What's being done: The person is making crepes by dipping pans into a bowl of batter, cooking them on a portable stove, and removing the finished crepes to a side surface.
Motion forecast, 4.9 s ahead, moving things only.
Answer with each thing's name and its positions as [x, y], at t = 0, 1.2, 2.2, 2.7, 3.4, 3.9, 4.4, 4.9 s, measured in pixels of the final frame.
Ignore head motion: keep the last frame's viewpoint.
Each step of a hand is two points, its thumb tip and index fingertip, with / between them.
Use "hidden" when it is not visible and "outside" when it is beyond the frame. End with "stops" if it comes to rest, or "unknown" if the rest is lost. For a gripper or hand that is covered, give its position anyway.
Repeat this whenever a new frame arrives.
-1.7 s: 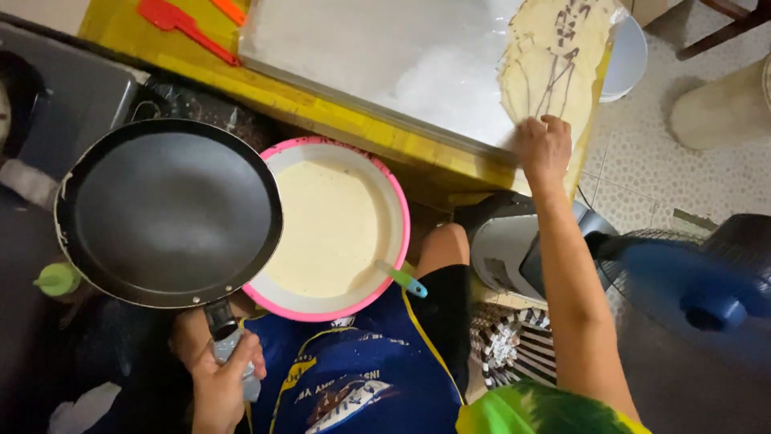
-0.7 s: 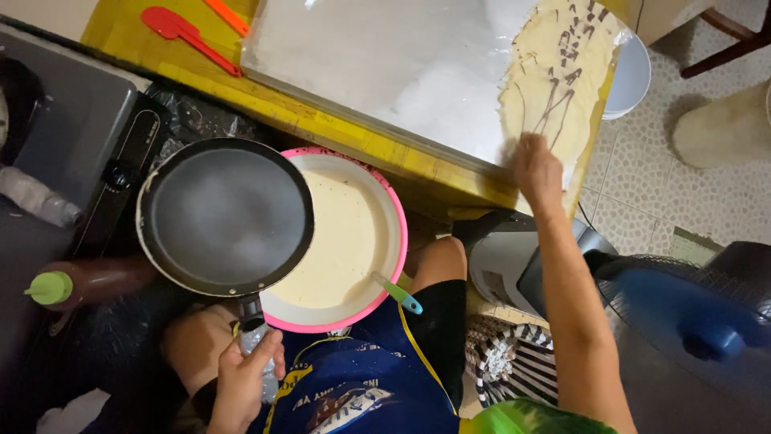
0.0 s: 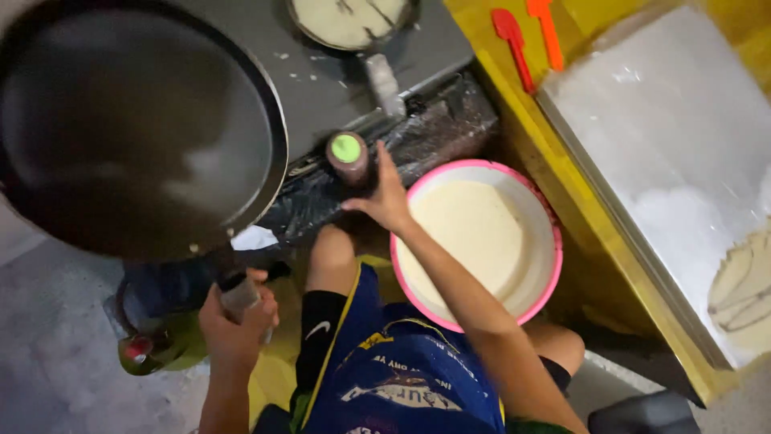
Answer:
black crepe pan with wrapped handle: [139, 130] [484, 249] [401, 211] [402, 217] [401, 217] [409, 226] [413, 232] [411, 237]
ladle with green handle: [508, 327] [508, 327] [482, 307] [502, 240] [470, 280] [475, 277] [485, 237] [499, 274]
chocolate squeeze bottle with green cap: [349, 159] [545, 334] [336, 162] stops
left hand: [278, 297]/[267, 279] [437, 325]/[421, 327] [354, 308]/[331, 313] [363, 310]/[341, 323] [365, 312]/[348, 321] [371, 316]/[353, 325] [372, 318]/[356, 327] [375, 312]/[354, 318]
right hand: [346, 208]/[386, 142] [521, 341]/[550, 293] [489, 294]/[498, 294] [509, 274]/[516, 260] [488, 317]/[487, 298] [489, 317]/[487, 294] [498, 282]/[498, 259] [529, 300]/[527, 295]

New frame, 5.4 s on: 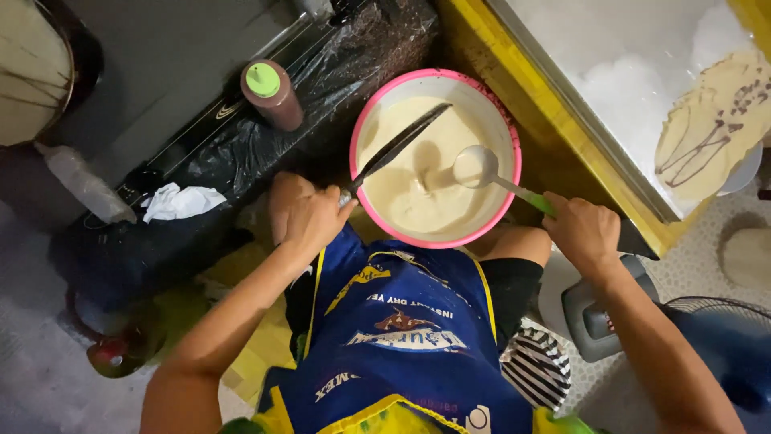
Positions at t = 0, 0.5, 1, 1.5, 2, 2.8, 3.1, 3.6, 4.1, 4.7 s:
black crepe pan with wrapped handle: [404, 140] [419, 135] [402, 115] [439, 102] [465, 151] [455, 150] [434, 160] [418, 141] [395, 147] outside
ladle with green handle: [504, 183] [477, 171] [496, 122] [476, 161] [488, 146] [475, 213] [473, 224] [489, 233] stops
left hand: [356, 204]/[333, 207] [383, 189]/[370, 206] [372, 185]/[371, 209] [419, 186]/[414, 204] [416, 216]/[401, 226] [361, 201]/[358, 199] [355, 204]/[357, 206] [350, 203]/[354, 211] [381, 215]/[365, 225] outside/[335, 6]
right hand: [542, 217]/[549, 205] [530, 222]/[536, 199] [545, 196]/[548, 162] [524, 230]/[530, 195] [519, 210]/[532, 184] [502, 244]/[504, 231] [488, 241]/[494, 242] [501, 188]/[515, 193] outside outside

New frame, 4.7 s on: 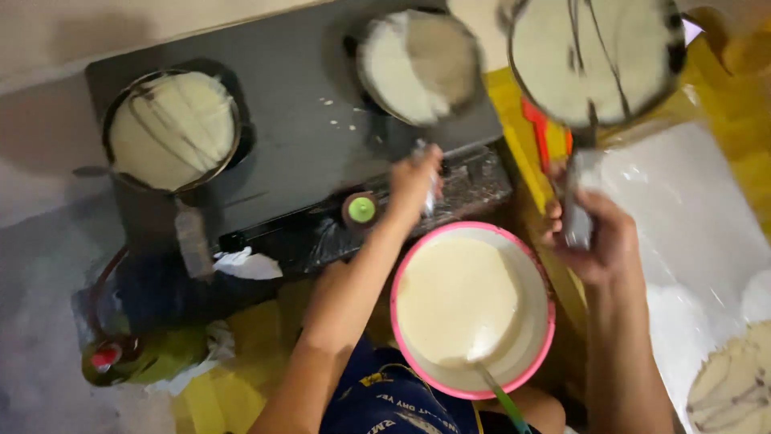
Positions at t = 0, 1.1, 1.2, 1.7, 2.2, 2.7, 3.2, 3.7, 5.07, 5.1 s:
black crepe pan with wrapped handle: [419, 68] hidden hidden [392, 99] stops
black crepe pan with wrapped handle: [595, 51] [743, 415] [755, 416] [517, 208] [229, 215] [472, 325] [506, 351] [293, 193] [470, 281] [469, 280]
ladle with green handle: [498, 393] [498, 393] [498, 393] [498, 393] [498, 393] [498, 393] [498, 393] hidden [536, 367] [532, 363]
chocolate squeeze bottle with green cap: [361, 212] [361, 212] [361, 212] [361, 212] [357, 209] [520, 407] outside [418, 240] [370, 219] [370, 219]
chocolate-striped crepe: [593, 51] hidden hidden [732, 411] stops
left hand: [436, 153]/[437, 173] [463, 324]/[458, 350] [464, 334]/[454, 349] [516, 402]/[508, 356] [272, 364]/[266, 350] [408, 401]/[398, 385] [438, 417]/[421, 406] [318, 332]/[303, 334] [416, 325]/[394, 317] [417, 325]/[396, 319]
right hand: [579, 195]/[553, 184] outside outside [510, 358]/[477, 357] [337, 224]/[377, 191] [483, 407]/[509, 359] outside/[566, 417] [392, 251]/[427, 227] outside/[588, 418] outside/[587, 416]

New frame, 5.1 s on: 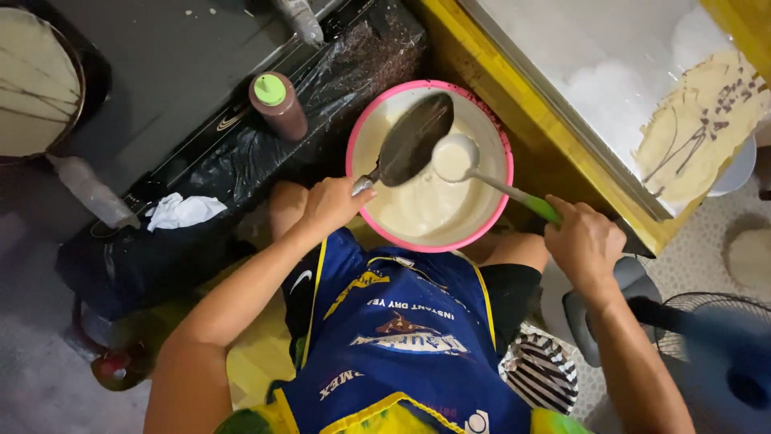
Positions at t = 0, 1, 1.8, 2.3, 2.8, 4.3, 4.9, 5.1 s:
black crepe pan with wrapped handle: [414, 140] [415, 100] [455, 153] [459, 148] [433, 153] [413, 139] stops
ladle with green handle: [492, 182] [486, 139] [508, 155] [513, 143] [481, 213] [399, 187] [457, 221] [435, 202]
left hand: [373, 192]/[353, 197] [400, 195]/[400, 205] [407, 210]/[393, 218] [408, 213]/[399, 226] [365, 211]/[348, 205] [359, 213]/[336, 210] stops
right hand: [557, 226]/[550, 202] [555, 208]/[546, 176] [538, 213]/[549, 187] [544, 209]/[559, 183] [512, 243]/[516, 224] [417, 216]/[414, 195] [485, 252]/[476, 236] [457, 233]/[451, 216]

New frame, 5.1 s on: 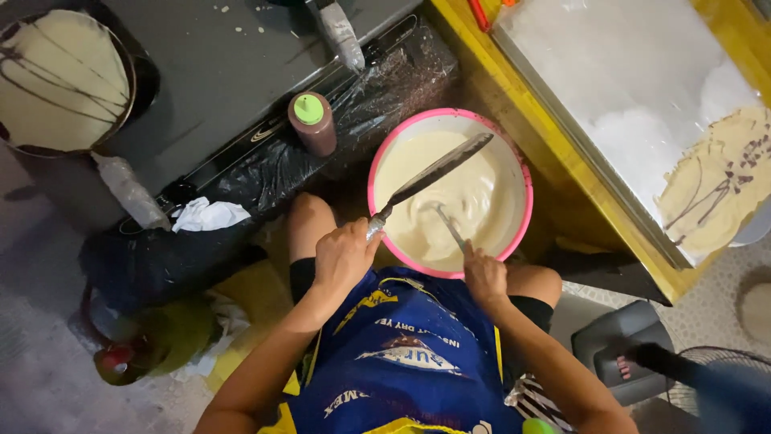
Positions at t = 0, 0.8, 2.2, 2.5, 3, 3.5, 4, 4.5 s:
black crepe pan with wrapped handle: [442, 169] [435, 163] [434, 166] [433, 168] [429, 163] [431, 164] [419, 154] [388, 118]
ladle with green handle: [452, 229] [484, 190] [460, 225] [484, 208] [434, 187] [450, 230] [480, 257] hidden
left hand: [384, 236]/[362, 227] [381, 236]/[359, 223] [384, 238]/[363, 227] [384, 238]/[363, 231] [381, 236]/[359, 229] [382, 236]/[362, 228] [384, 237]/[378, 247] [345, 236]/[347, 246]
right hand: [471, 262]/[466, 244] [494, 224]/[494, 207] [473, 262]/[475, 248] [493, 242]/[496, 232] [448, 222]/[449, 206] [472, 272]/[469, 257] [492, 273]/[497, 280] [476, 248]/[488, 238]

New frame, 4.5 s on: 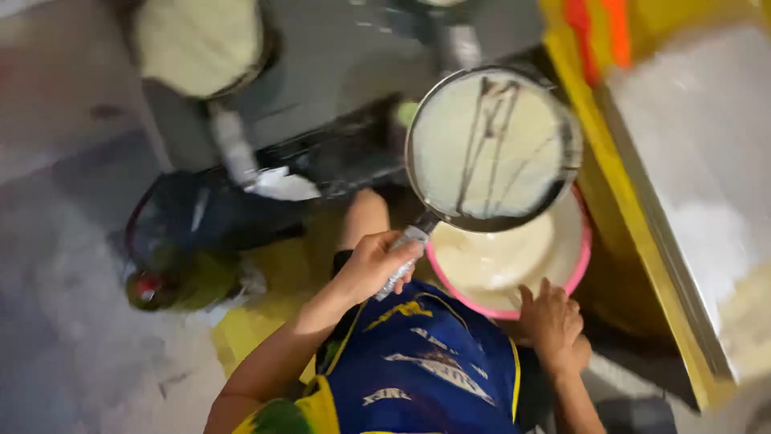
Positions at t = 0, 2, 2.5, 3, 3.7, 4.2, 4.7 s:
black crepe pan with wrapped handle: [494, 148] hidden hidden hidden hidden hidden [198, 47]
black crepe pan with wrapped handle: [199, 39] outside [558, 103] [357, 89] [398, 97] [132, 79] [442, 200]
chocolate squeeze bottle with green cap: [406, 117] [406, 117] [406, 117] hidden hidden [399, 137] [521, 267]
chocolate-striped crepe: [199, 39] [199, 39] [199, 39] outside outside [763, 332] [763, 332]
left hand: [417, 246]/[413, 256] [327, 137]/[295, 130] [557, 302]/[547, 262] [399, 254]/[395, 248] [424, 264]/[419, 260] [277, 245]/[275, 244] [399, 278]/[385, 295]
right hand: [519, 292]/[533, 286] [709, 409]/[763, 414] [592, 271]/[542, 257] [700, 344]/[721, 335] [707, 345]/[699, 344] [373, 174]/[431, 120] [479, 271]/[510, 226]

